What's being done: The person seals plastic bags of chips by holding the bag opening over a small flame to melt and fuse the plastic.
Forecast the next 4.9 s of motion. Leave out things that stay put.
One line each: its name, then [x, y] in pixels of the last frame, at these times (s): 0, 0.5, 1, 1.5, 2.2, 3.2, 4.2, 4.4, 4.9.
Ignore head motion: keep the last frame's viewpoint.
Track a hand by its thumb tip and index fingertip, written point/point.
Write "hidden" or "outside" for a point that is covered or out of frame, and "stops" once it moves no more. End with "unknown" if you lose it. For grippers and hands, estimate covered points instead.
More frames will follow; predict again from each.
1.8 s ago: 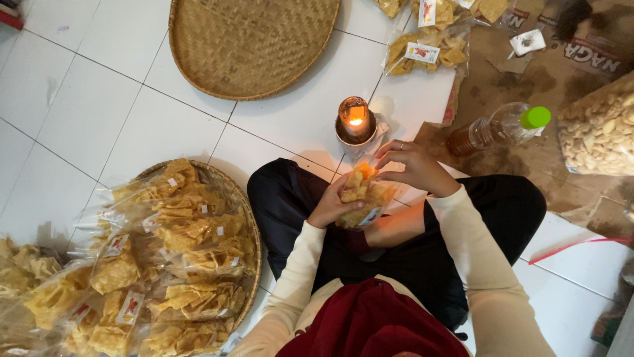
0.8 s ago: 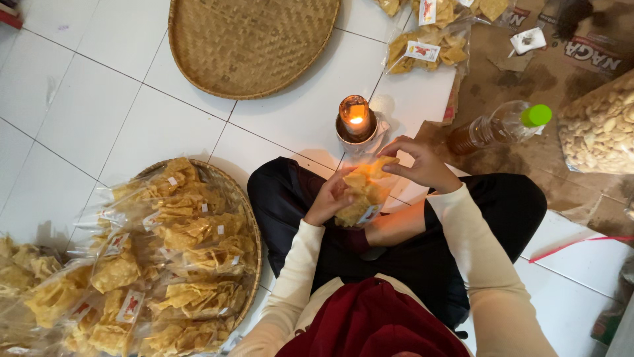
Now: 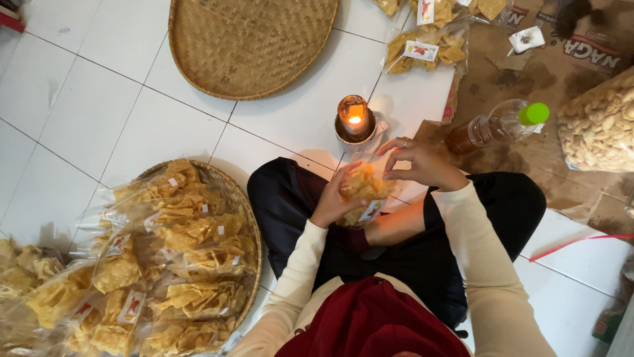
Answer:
clear labeled bag of chips: [364, 193] [364, 195] [363, 196] [362, 197] [363, 194] [361, 194] [350, 197] [353, 199] [358, 194]
left hand: [366, 199]/[358, 165] [369, 203]/[361, 166] [369, 204]/[363, 166] [369, 207]/[357, 163] [368, 201]/[362, 167] [367, 200]/[360, 166] [321, 166]/[332, 165] [321, 169]/[337, 168] [326, 167]/[339, 165]
right hand: [387, 180]/[391, 176] [385, 167]/[371, 165] [382, 175]/[367, 167] [380, 182]/[364, 174] [387, 168]/[378, 167] [378, 174]/[377, 169] [374, 163]/[367, 157] [371, 166]/[359, 161] [378, 156]/[363, 156]

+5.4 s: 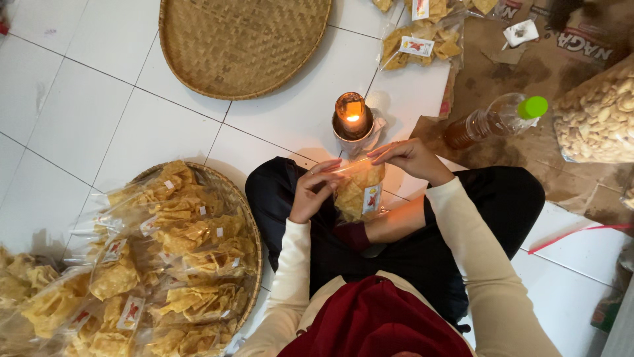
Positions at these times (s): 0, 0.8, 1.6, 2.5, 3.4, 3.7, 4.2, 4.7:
clear labeled bag of chips: [359, 190] [359, 194] [358, 186] [354, 184] [353, 170] [353, 167] stops
left hand: [334, 183]/[341, 175] [353, 178]/[347, 165] [348, 160]/[348, 158] [339, 152]/[339, 150] [346, 132]/[344, 133] [344, 133]/[344, 131] stops
right hand: [382, 162]/[375, 163] [369, 172]/[365, 160] [366, 151]/[362, 150] [353, 148]/[353, 145] [361, 133]/[363, 129] [362, 132]/[363, 127] [364, 130]/[365, 125] [367, 130]/[368, 124]

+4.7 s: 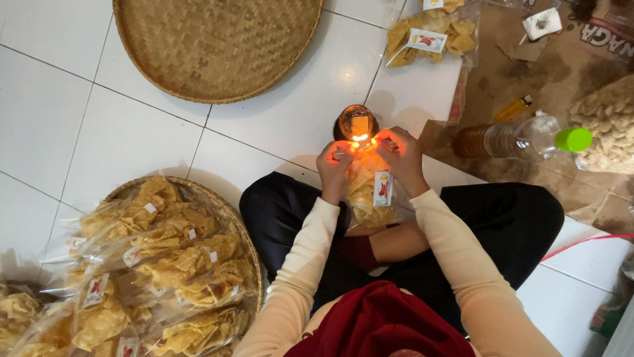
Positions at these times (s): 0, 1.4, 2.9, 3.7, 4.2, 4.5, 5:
clear labeled bag of chips: [369, 186] [380, 185] [384, 186] [383, 190] [383, 199] [381, 195] [372, 195]
left hand: [352, 151]/[351, 147] [355, 150]/[352, 149] [358, 152]/[359, 151] [361, 156]/[361, 154] [367, 172]/[366, 170] [361, 167]/[358, 163] [361, 161]/[359, 158]
right hand: [378, 144]/[379, 138] [392, 145]/[395, 140] [400, 144]/[406, 142] [396, 149]/[399, 146] [387, 164]/[390, 159] [393, 160]/[395, 156] [383, 152]/[382, 151]

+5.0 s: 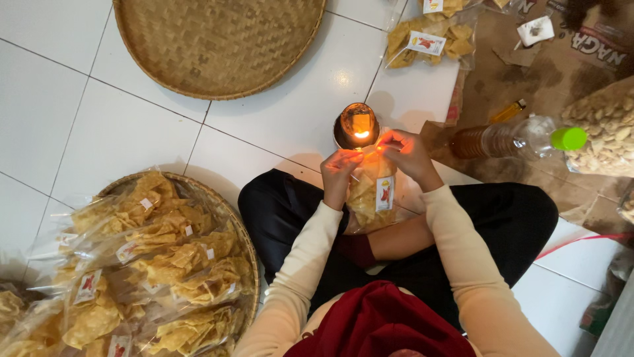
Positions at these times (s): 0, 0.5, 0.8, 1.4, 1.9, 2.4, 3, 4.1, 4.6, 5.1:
left hand: [360, 157]/[359, 154] [350, 153]/[352, 151] [349, 153]/[349, 152] [346, 157]/[345, 156] [341, 161]/[341, 161] [337, 163]/[337, 163] [334, 166]/[336, 168] [330, 169]/[331, 169] [331, 170]/[332, 170] [342, 170]/[344, 170]
right hand: [382, 149]/[381, 147] [377, 145]/[384, 135] [375, 145]/[376, 142] [371, 146]/[371, 145] [372, 147]/[371, 145] [371, 147]/[368, 145] [370, 147]/[364, 148] [370, 145]/[360, 151] [370, 147]/[360, 152] [384, 158]/[388, 141]

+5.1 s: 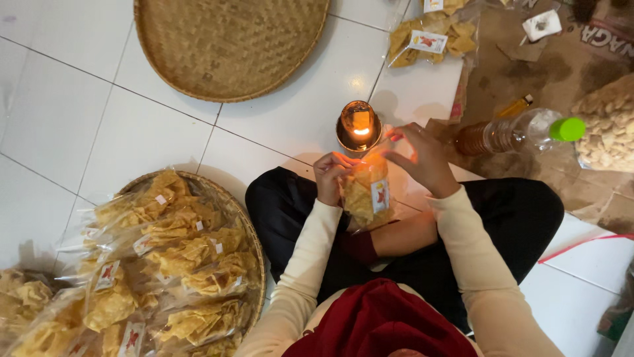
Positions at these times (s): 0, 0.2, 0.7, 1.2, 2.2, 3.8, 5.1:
clear labeled bag of chips: [366, 193] [373, 208] [376, 225] [449, 217] outside outside outside
clear labeled bag of chips: [108, 297] [108, 297] [108, 297] [108, 297] [108, 297] [94, 344] [348, 207]
left hand: [344, 169]/[346, 169] [351, 177]/[350, 177] [338, 190]/[339, 189] [258, 159]/[247, 152] [222, 220]/[212, 219] [122, 338]/[114, 340] [353, 235]/[329, 177]
right hand: [382, 156]/[386, 139] [368, 175]/[367, 168] [383, 178]/[382, 160] [434, 156]/[431, 151] outside [359, 148]/[363, 156] [359, 225]/[345, 166]

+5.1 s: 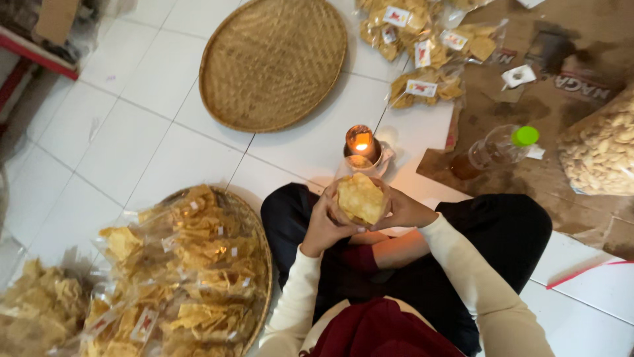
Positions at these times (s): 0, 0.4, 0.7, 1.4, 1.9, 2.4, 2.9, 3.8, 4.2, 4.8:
clear labeled bag of chips: [361, 199] [365, 208] [365, 203] [367, 217] [374, 227] [380, 241] [377, 241] [372, 223] [370, 227] [358, 225]
left hand: [365, 230]/[346, 178] [359, 230]/[348, 191] [363, 225]/[351, 186] [370, 231]/[361, 191] [374, 237]/[368, 201] [378, 246]/[375, 214] [367, 253]/[371, 216] [368, 235]/[360, 205] [371, 246]/[365, 196] [365, 225]/[355, 202]
right hand: [371, 228]/[361, 177] [375, 222]/[357, 177] [372, 220]/[363, 171] [389, 197]/[386, 189] [392, 211]/[393, 202] [403, 222]/[410, 225] [395, 223]/[395, 214] [397, 203]/[392, 191] [383, 218]/[379, 212] [379, 217]/[373, 205]

